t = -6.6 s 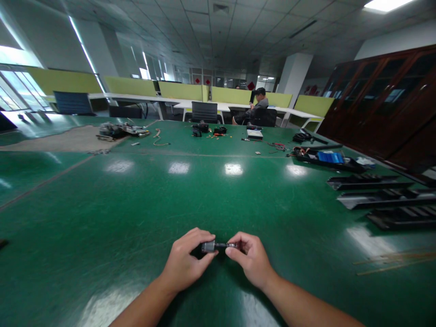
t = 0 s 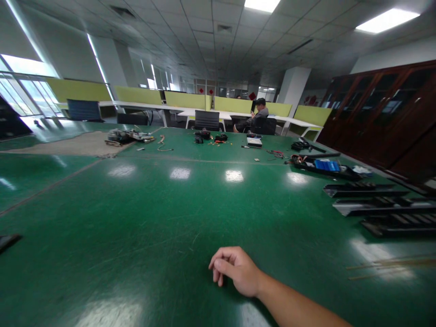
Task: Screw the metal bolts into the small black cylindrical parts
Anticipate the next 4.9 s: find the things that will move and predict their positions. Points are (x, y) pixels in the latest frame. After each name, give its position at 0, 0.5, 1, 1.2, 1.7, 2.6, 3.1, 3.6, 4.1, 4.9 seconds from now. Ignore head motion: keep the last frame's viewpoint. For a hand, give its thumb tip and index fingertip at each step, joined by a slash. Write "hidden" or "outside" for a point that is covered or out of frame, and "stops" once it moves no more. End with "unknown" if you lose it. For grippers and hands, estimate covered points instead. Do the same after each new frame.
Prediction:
black cylindrical part with metal bolt: hidden hidden (151, 230) (207, 237) (214, 245) (215, 251) (214, 251) (213, 249) (211, 247) (209, 243)
right hand: (215, 262)/(211, 269) (214, 263)/(211, 270) (213, 267)/(211, 263) (223, 253)/(227, 232) (224, 258)/(221, 239) (219, 253)/(219, 251) (219, 252)/(219, 251) (220, 250)/(220, 251) (221, 247)/(222, 248) (223, 245)/(224, 247)

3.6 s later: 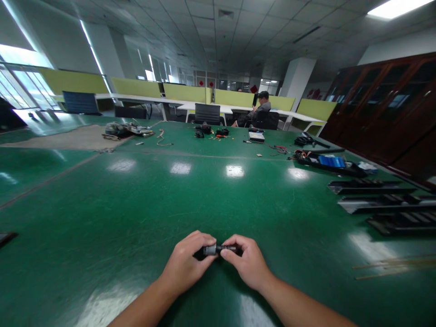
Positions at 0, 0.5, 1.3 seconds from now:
left hand: (214, 255)/(216, 246) (212, 250)/(214, 242) (210, 246)/(212, 238)

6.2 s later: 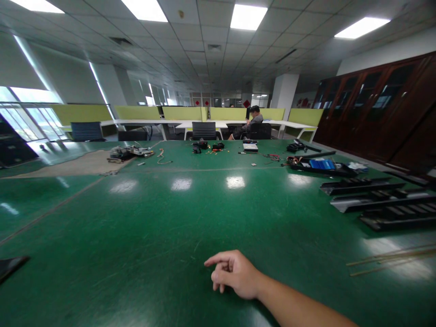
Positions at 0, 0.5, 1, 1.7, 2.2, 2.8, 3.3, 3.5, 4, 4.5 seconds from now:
black cylindrical part with metal bolt: hidden (164, 233) (211, 248) (215, 256) (215, 258) (215, 259) (214, 258) (214, 258) (213, 256) (212, 254)
right hand: (211, 278)/(205, 266) (219, 259)/(216, 253) (226, 260)/(224, 235) (221, 260)/(219, 252) (219, 261)/(220, 258) (219, 262)/(219, 259) (220, 261)/(220, 259) (220, 259)/(220, 258) (220, 257)/(221, 256) (221, 255)/(222, 256)

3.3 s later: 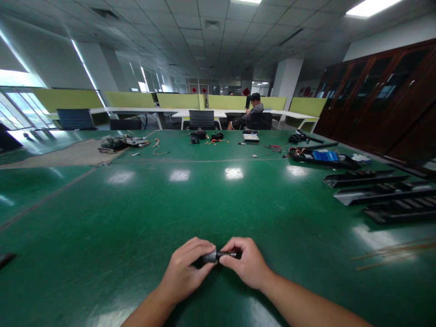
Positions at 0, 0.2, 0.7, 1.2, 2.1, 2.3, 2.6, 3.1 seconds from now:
black cylindrical part with metal bolt: (216, 256) (215, 256) (214, 254) (213, 253) (212, 251) (213, 251) (212, 250) (210, 247)
left hand: (211, 261)/(216, 251) (211, 260)/(214, 250) (211, 258)/(214, 248) (210, 257)/(214, 247) (209, 256)/(212, 244) (209, 256)/(213, 245) (209, 254)/(212, 243) (206, 253)/(209, 242)
right hand: (222, 259)/(222, 257) (222, 257)/(222, 256) (222, 255)/(223, 254) (223, 253)/(224, 254) (225, 250)/(226, 252) (225, 250)/(226, 252) (225, 248)/(227, 250) (227, 246)/(228, 249)

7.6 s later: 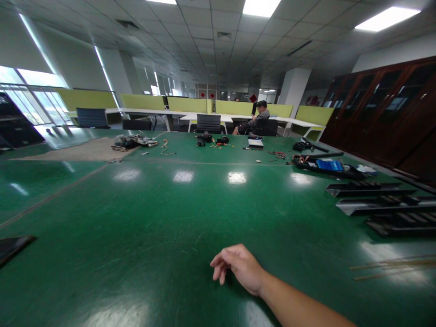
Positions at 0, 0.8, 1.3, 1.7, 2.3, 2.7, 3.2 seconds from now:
black cylindrical part with metal bolt: hidden hidden hidden hidden (155, 224) (212, 242) (215, 247)
right hand: (222, 250)/(212, 267) (220, 253)/(211, 269) (220, 254)/(210, 269) (219, 255)/(210, 269) (219, 260)/(213, 267) (228, 259)/(227, 234) (222, 254)/(219, 244)

